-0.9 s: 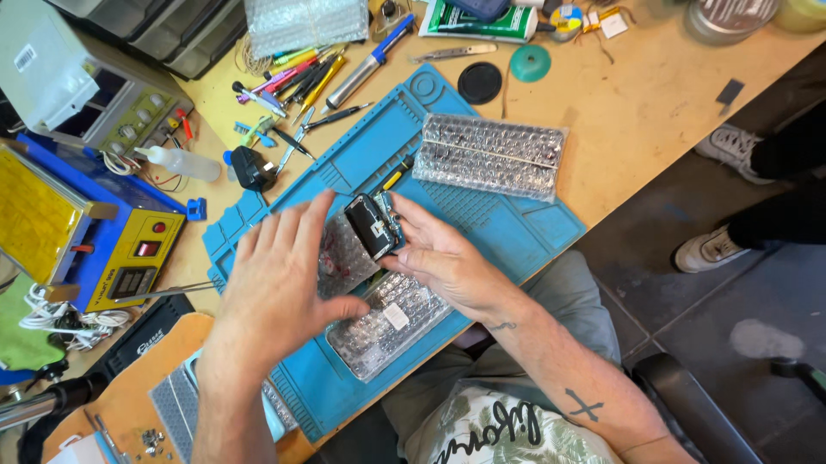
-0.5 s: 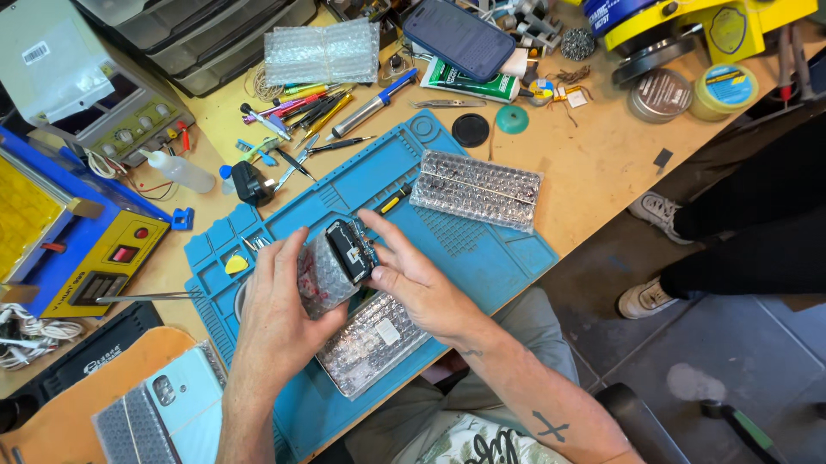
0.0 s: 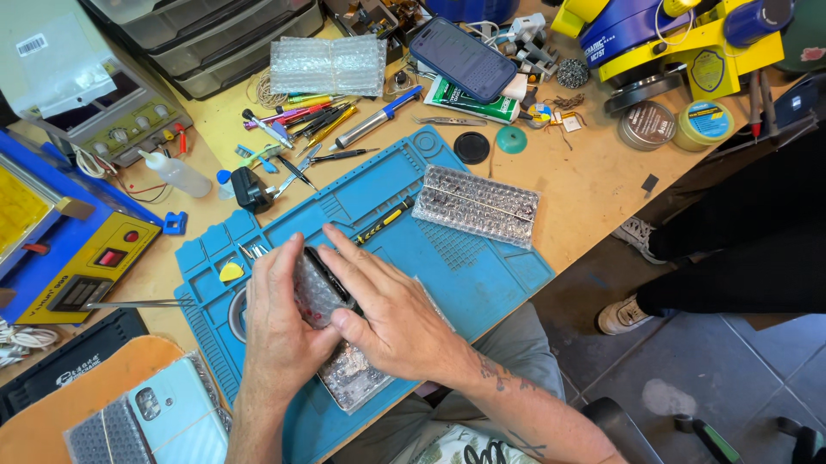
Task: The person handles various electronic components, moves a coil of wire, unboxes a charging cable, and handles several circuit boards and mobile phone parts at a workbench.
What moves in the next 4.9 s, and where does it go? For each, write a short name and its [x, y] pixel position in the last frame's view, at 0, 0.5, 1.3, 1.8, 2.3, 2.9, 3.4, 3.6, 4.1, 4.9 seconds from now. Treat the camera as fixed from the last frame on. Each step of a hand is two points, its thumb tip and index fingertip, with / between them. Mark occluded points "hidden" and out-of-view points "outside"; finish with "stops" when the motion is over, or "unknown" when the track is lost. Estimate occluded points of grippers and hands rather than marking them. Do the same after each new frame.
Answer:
bubble-wrap pouch with black phone frame: [318, 289] [219, 336] [227, 324] [224, 322] [222, 323] [222, 321] [223, 324] [222, 324] [213, 333] [398, 339]
left hand: [352, 313]/[300, 245] [254, 325]/[170, 309] [255, 316]/[177, 292] [248, 312]/[172, 288] [244, 309]/[172, 287] [243, 307]/[169, 286] [243, 309]/[171, 289] [243, 309]/[173, 288] [231, 313]/[170, 297] [428, 362]/[425, 295]
right hand: [337, 321]/[323, 256] [487, 125]/[497, 66] [499, 116]/[505, 60] [493, 114]/[500, 59] [493, 115]/[503, 56] [494, 115]/[498, 76] [482, 117]/[498, 40] [481, 116]/[494, 39] [501, 134]/[508, 75] [465, 303]/[456, 278]

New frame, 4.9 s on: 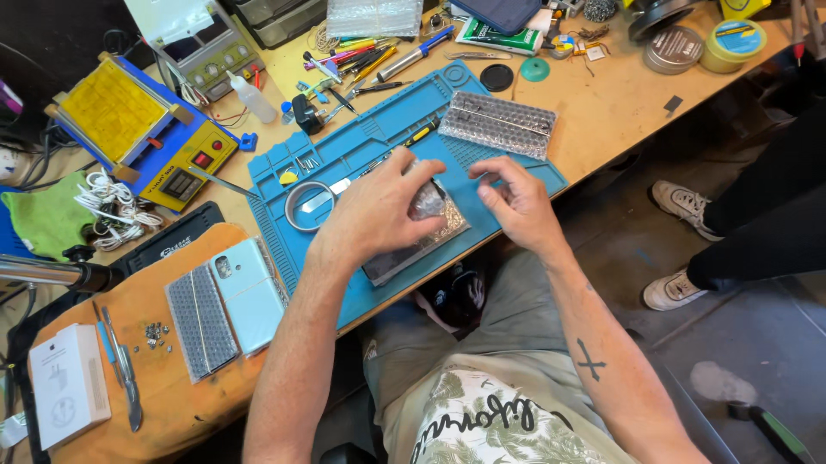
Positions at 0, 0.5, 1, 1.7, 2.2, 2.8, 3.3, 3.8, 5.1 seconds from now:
bubble-wrap pouch with black phone frame: [416, 213] [317, 244] [334, 246] [364, 230] [332, 248] [298, 268] [292, 273] [308, 233] [464, 352]
bubble-wrapped phone housing with white label: [432, 232] [422, 226] [475, 151] [476, 164] [473, 184] stops
left hand: [440, 233]/[440, 178] [361, 251]/[337, 198] [359, 261]/[341, 214] [388, 253]/[378, 190] [379, 257]/[320, 198] [352, 287]/[297, 231] [270, 310]/[337, 235] [281, 220]/[352, 206] [418, 347]/[482, 306]
right hand: [477, 196]/[470, 175] [449, 254]/[437, 194] [515, 171]/[470, 172] [488, 200]/[497, 156] [434, 250]/[421, 208] [318, 271]/[292, 267] [308, 232]/[300, 231] [332, 201]/[330, 195] [450, 292]/[457, 294]

